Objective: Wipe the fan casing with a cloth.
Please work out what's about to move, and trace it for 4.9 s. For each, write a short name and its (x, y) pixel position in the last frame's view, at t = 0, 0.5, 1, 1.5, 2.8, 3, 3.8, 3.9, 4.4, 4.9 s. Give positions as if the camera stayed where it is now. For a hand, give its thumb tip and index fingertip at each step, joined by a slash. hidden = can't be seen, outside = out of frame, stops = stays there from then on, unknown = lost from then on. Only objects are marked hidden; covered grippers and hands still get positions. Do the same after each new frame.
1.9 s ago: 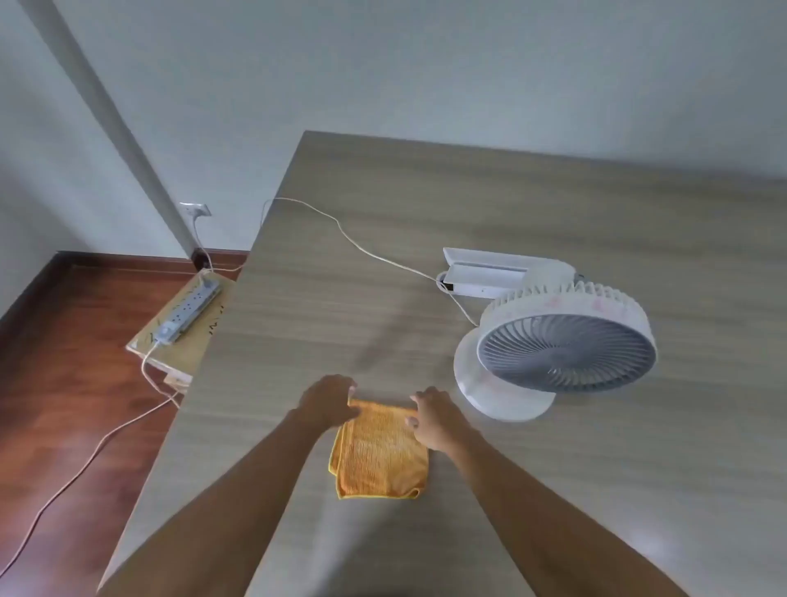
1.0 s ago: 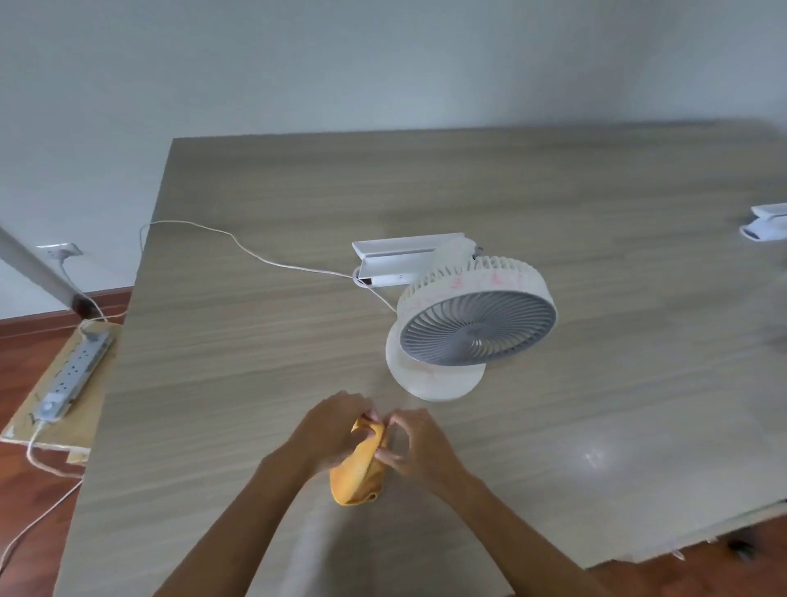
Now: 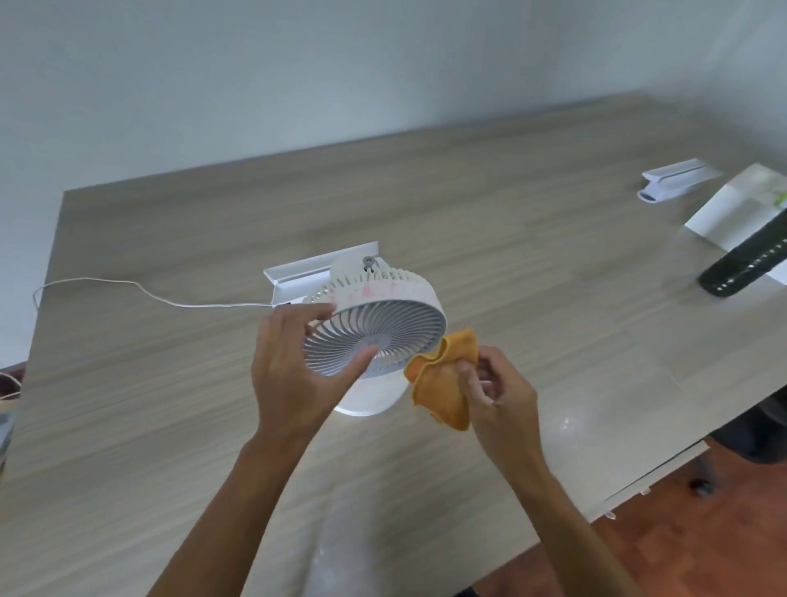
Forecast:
orange cloth: (443, 379) (462, 303) (433, 273) (418, 282) (409, 290) (437, 313) (392, 289) (402, 292) (434, 298) (440, 316)
left hand: (374, 345)/(328, 313) (336, 346)/(320, 296) (356, 342)/(341, 291) (354, 350)/(343, 294) (350, 344)/(339, 298) (347, 345)/(338, 296) (341, 351)/(340, 304) (341, 352)/(340, 305) (349, 350)/(341, 291) (341, 353)/(340, 296)
right hand: (463, 364)/(457, 359) (470, 286)/(474, 274) (446, 292)/(433, 271) (435, 311)/(414, 273) (424, 323)/(393, 282) (451, 334)/(437, 283) (379, 313)/(343, 305) (389, 315)/(362, 297) (442, 337)/(438, 286) (428, 336)/(434, 290)

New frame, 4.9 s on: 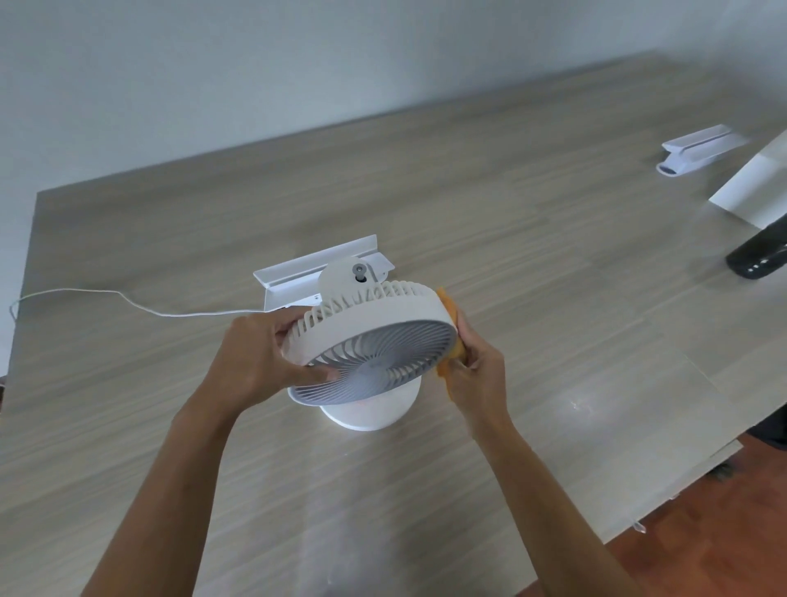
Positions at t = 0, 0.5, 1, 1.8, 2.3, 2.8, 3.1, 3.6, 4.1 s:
orange cloth: (451, 329) (439, 312) (385, 310) (391, 320) (330, 345) (365, 331) (338, 336) (289, 391) (319, 341)
white desk fan: (369, 345) (367, 350) (374, 354) (393, 349) (392, 345) (378, 348) (361, 348) (351, 354) (362, 352)
left hand: (338, 380)/(334, 313) (342, 381)/(333, 314) (358, 400)/(316, 294) (425, 323)/(394, 281) (319, 349)/(291, 312) (369, 329)/(351, 290) (314, 334)/(302, 300) (276, 365)/(315, 360) (312, 330)/(290, 310)
right hand: (437, 350)/(443, 297) (422, 351)/(399, 290) (436, 334)/(403, 266) (433, 351)/(413, 291) (428, 351)/(411, 286) (412, 346)/(399, 287) (399, 349)/(387, 287) (397, 353)/(390, 294) (404, 353)/(396, 288)

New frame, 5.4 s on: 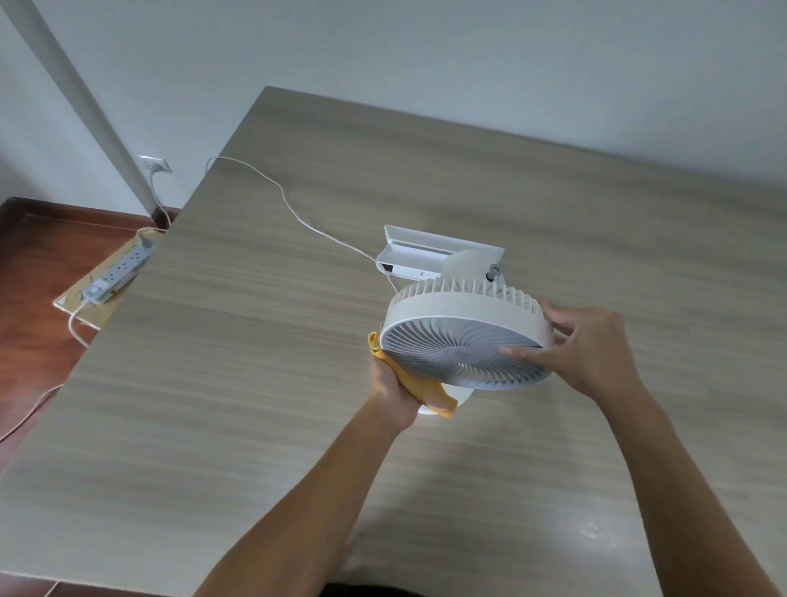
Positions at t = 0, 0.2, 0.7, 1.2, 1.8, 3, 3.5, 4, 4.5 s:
orange cloth: (411, 380) (380, 336) (470, 299) (476, 303) (477, 296) (526, 386) (484, 289) (550, 346) (448, 394)
white desk fan: (464, 334) (465, 331) (464, 341) (462, 344) (454, 342) (486, 331) (488, 331) (492, 331) (493, 326)
left hand: (382, 334)/(421, 337) (378, 303)/(402, 306) (481, 290)/(462, 264) (378, 242)/(406, 223) (441, 341)/(429, 285) (444, 335)/(434, 282) (434, 327)/(416, 303) (448, 335)/(444, 284) (443, 331)/(438, 279)
right hand: (500, 353)/(521, 298) (500, 350)/(519, 295) (495, 350)/(516, 314) (516, 320)/(571, 243) (480, 310)/(470, 282) (549, 351)/(523, 341) (447, 303)/(444, 280) (561, 341)/(553, 317) (469, 363)/(450, 347)

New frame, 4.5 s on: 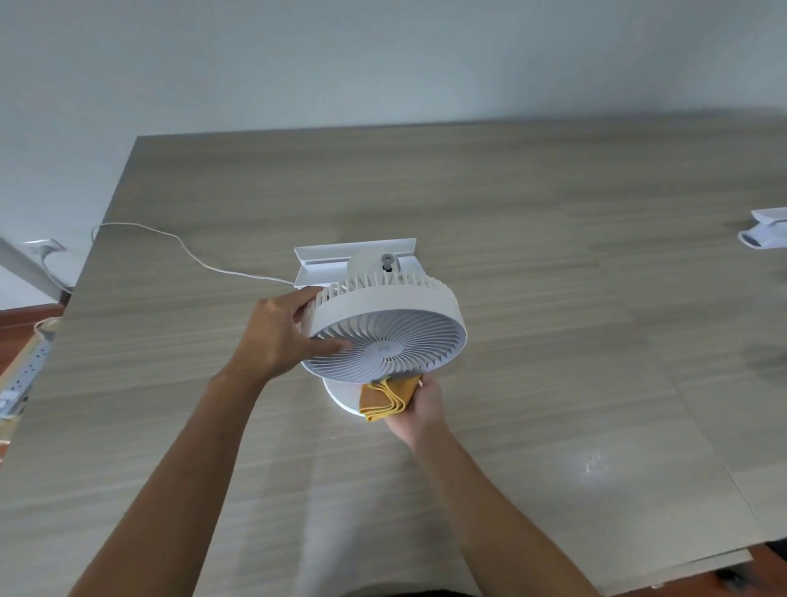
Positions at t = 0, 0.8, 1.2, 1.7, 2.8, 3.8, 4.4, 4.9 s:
orange cloth: (390, 396) (434, 273) (382, 289) (394, 296) (326, 371) (314, 344) (304, 344) (414, 350)
left hand: (349, 346)/(338, 294) (361, 342)/(345, 297) (363, 352)/(344, 298) (473, 317)/(443, 271) (298, 330)/(340, 326) (296, 320)/(326, 318) (269, 306)/(297, 321) (442, 346)/(360, 262)
right hand: (401, 361)/(382, 350) (452, 297)/(450, 268) (375, 295)/(380, 249) (454, 344)/(444, 276) (429, 344)/(436, 279) (433, 340)/(434, 274) (434, 336)/(442, 266) (421, 320)/(427, 306)

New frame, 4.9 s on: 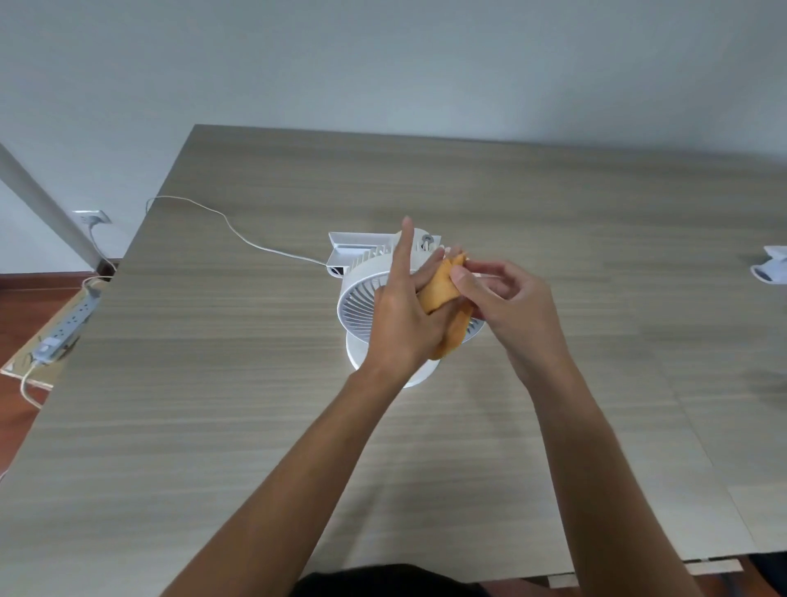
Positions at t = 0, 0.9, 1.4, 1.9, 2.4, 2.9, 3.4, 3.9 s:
orange cloth: (445, 302) (436, 330) (422, 336) (418, 344) (423, 357) (434, 346) (431, 344) (436, 335)
left hand: (470, 301)/(406, 223) (422, 299)/(397, 246) (405, 263)/(403, 241) (405, 280)/(401, 247) stops
right hand: (455, 272)/(460, 265) (459, 287)/(453, 288) (424, 285)/(427, 294) (417, 292)/(424, 308) (419, 294)/(426, 309) (431, 287)/(435, 304) (434, 288)/(436, 309) (451, 275)/(447, 287)

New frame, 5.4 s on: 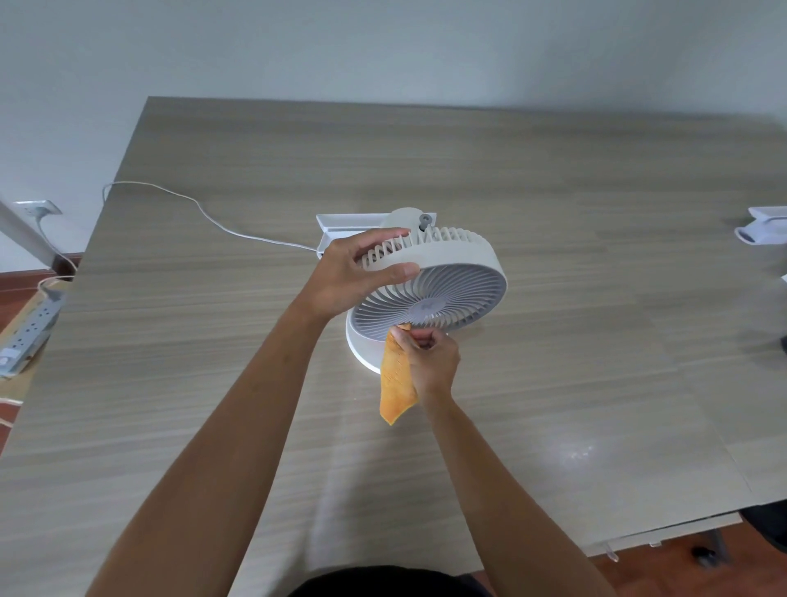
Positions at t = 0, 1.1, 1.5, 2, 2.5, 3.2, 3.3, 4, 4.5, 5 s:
orange cloth: (397, 374) (374, 374) (360, 379) (365, 380) (379, 378) (376, 368) (368, 379) (431, 366) (436, 380) (419, 392)
white desk fan: (422, 286) (422, 282) (425, 285) (424, 286) (425, 283) (425, 283) (426, 285) (430, 290) (425, 290) (423, 304)
left hand: (409, 272)/(407, 238) (414, 266)/(407, 236) (415, 266)/(410, 236) (413, 269)/(408, 239) (416, 265)/(408, 236) (416, 265)/(408, 236) (416, 266)/(409, 237) (419, 259)/(411, 224) (390, 300)/(357, 263) (393, 390)/(346, 328)
right hand: (394, 326)/(408, 335) (383, 332)/(383, 330) (367, 335)/(366, 333) (369, 335)/(370, 333) (388, 339)/(390, 335) (381, 334)/(380, 331) (368, 341)/(367, 337) (435, 333)/(437, 330) (440, 349)/(441, 347) (422, 362)/(423, 360)

